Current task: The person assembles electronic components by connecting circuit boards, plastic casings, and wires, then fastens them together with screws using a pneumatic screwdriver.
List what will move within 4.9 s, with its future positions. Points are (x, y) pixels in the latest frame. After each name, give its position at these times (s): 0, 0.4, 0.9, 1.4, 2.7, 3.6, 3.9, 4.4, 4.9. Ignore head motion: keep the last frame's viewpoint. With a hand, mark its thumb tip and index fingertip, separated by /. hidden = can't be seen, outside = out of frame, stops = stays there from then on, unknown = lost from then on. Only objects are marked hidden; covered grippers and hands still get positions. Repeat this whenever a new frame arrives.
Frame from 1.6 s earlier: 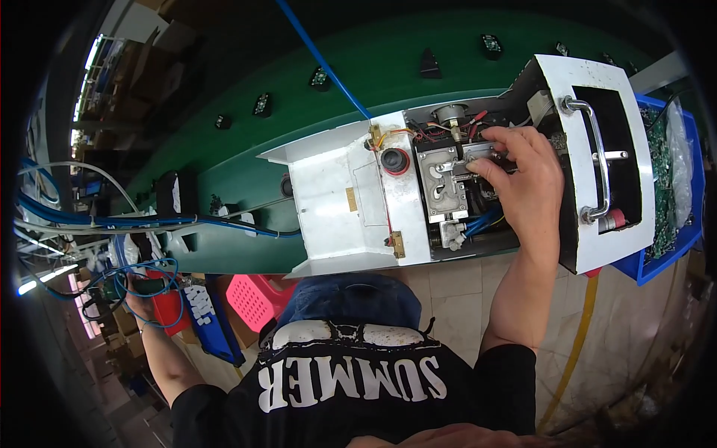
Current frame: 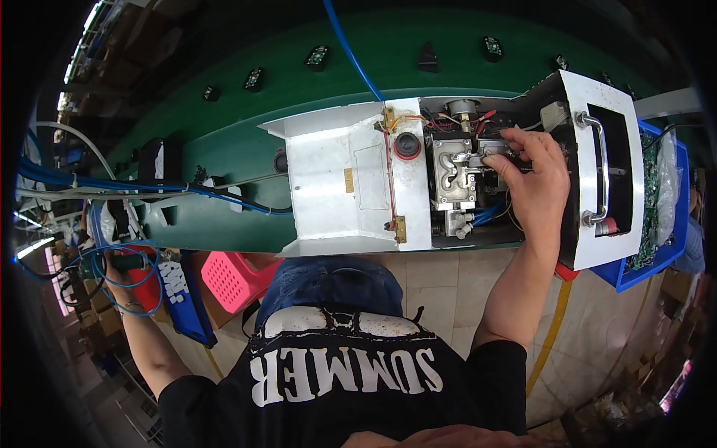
green pneumatic screwdriver: (110, 263) (107, 247) (111, 245) (110, 239) (122, 242) (117, 245) (106, 240) (113, 218) (101, 230)
left hand: (113, 252)/(116, 250) (113, 245)/(115, 238) (115, 241)/(117, 235) (112, 236)/(118, 231) (117, 233)/(119, 233) (113, 234)/(117, 233) (111, 234)/(112, 230) (116, 242)/(114, 239) (125, 221)/(119, 218)

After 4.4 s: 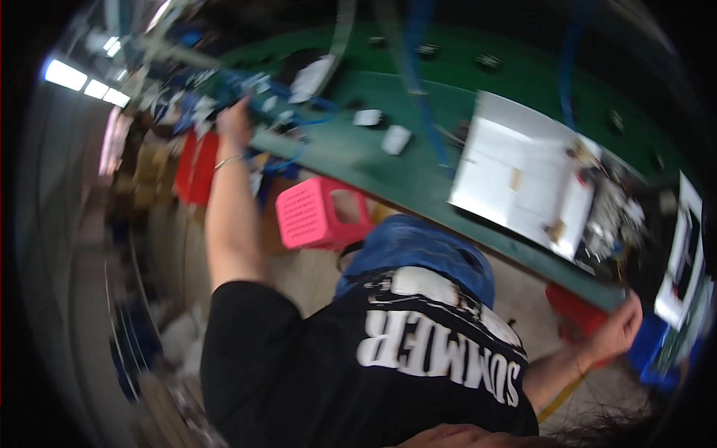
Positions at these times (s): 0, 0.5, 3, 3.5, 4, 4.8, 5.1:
green pneumatic screwdriver: (233, 92) (216, 94) (188, 112) (204, 108) (201, 108) (219, 119) (218, 121)
left hand: (223, 116)/(221, 113) (251, 99)/(244, 94) (240, 116)/(236, 108) (243, 108)/(237, 108) (243, 108)/(236, 108) (234, 115)/(235, 111) (232, 114)/(234, 113)
right hand: (637, 286)/(635, 279) (634, 256)/(631, 248) (651, 253)/(651, 246) (646, 240)/(645, 233) (645, 243)/(643, 235) (647, 246)/(647, 240) (629, 235)/(635, 232)

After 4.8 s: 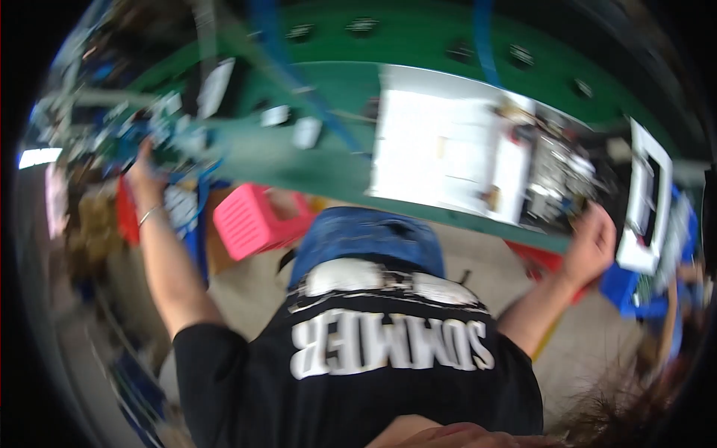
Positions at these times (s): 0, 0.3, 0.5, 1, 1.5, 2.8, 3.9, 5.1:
green pneumatic screwdriver: (143, 143) (146, 145) (147, 144) (151, 138) (128, 138) (189, 77) hidden hidden
black casing with circuit board: hidden hidden hidden hidden hidden hidden (120, 112) (138, 88)
left hand: (157, 136)/(158, 131) (154, 136)/(157, 134) (154, 133)/(154, 129) (157, 127)/(156, 122) (168, 121)/(162, 119) (160, 124)/(159, 101) (133, 125)/(133, 123) (146, 86)/(148, 85)
right hand: (602, 217)/(602, 210) (581, 207)/(587, 203) (571, 191)/(581, 188) (600, 165)/(608, 174) (605, 206)/(605, 205) (183, 132)/(188, 87) (126, 122)/(127, 99) (115, 85)/(121, 74)

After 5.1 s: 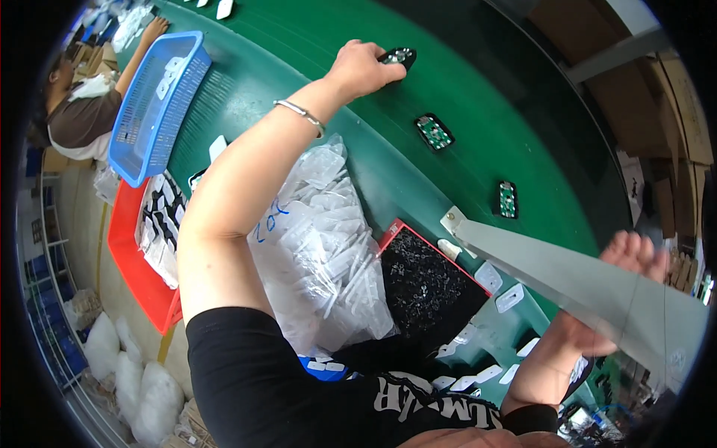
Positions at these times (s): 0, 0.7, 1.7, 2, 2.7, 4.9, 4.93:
black casing with circuit board: (398, 57) (397, 64) (266, 165) (344, 399) (518, 434) (533, 418) (533, 418)
black casing with circuit board: hidden (375, 45) (263, 143) (386, 431) (537, 427) (544, 408) (544, 408)
black casing with circuit board: (434, 132) (434, 132) (590, 273) (559, 388) (523, 431) (542, 426) (542, 426)
black casing with circuit board: (506, 199) (503, 175) hidden hidden (536, 426) (547, 426) (547, 426)
black casing with circuit board: (545, 264) (545, 264) (545, 264) (545, 264) (545, 264) (526, 424) (519, 425)
black casing with circuit board: hidden hidden hidden (600, 319) (600, 319) (527, 429) (524, 430)
left hand: (401, 70)/(386, 57) (399, 82)/(388, 55) (274, 174)/(263, 122) (306, 364)/(313, 324) (506, 437)/(522, 426) (515, 419)/(539, 403) (506, 424)/(528, 408)
right hand: (654, 336)/(666, 255) (499, 189)/(517, 157) (582, 283)/(605, 264) (550, 390)/(572, 382) (515, 432)/(531, 428) stops

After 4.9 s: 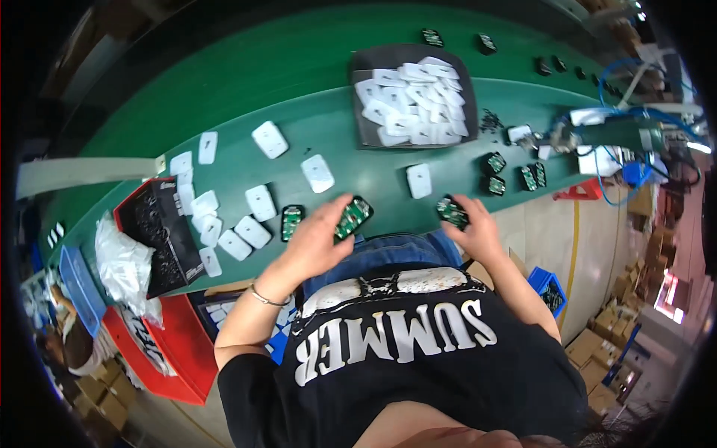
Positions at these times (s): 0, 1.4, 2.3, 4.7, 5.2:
black casing with circuit board: (352, 217) (476, 183) stops
black casing with circuit board: (453, 212) (544, 178) stops
black casing with white cover fitted: (419, 180) (419, 180) (419, 180) (453, 188) (408, 199)
left hand: (351, 231)/(348, 188) (379, 242)/(384, 225) (393, 242)/(394, 227) (458, 184)/(455, 173) (413, 196)/(410, 180)
right hand: (453, 223)/(461, 196) (487, 257)/(482, 259) (450, 247)/(448, 249) unknown

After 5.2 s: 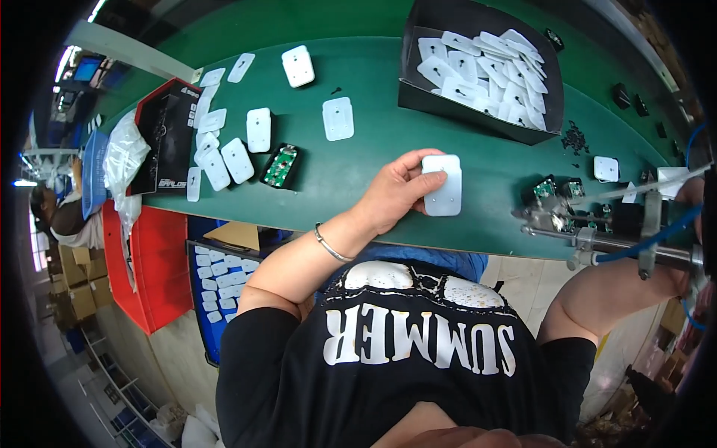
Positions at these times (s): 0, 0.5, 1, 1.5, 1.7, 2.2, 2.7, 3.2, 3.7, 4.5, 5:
black casing with circuit board: (281, 166) (281, 166) (281, 166) (281, 166) (281, 166) (281, 166) (281, 166) (281, 166) (281, 166) (335, 186) (410, 167)
black casing with white cover fitted: (441, 185) (344, 25) (339, 19) stops
white plastic cover: hidden hidden hidden hidden hidden (466, 71) (476, 74) (472, 172) (464, 205) (416, 169) (461, 182)
left hand: (448, 178)/(452, 160) (354, 23)/(342, 9) (421, 11)/outside (460, 94)/(459, 85) (462, 90)/(461, 81) (461, 90)/(459, 84) (480, 66)/(482, 58) (463, 164)/(463, 129) (462, 211)/(469, 202) (333, 200)/(317, 164) (408, 167)/(408, 132)

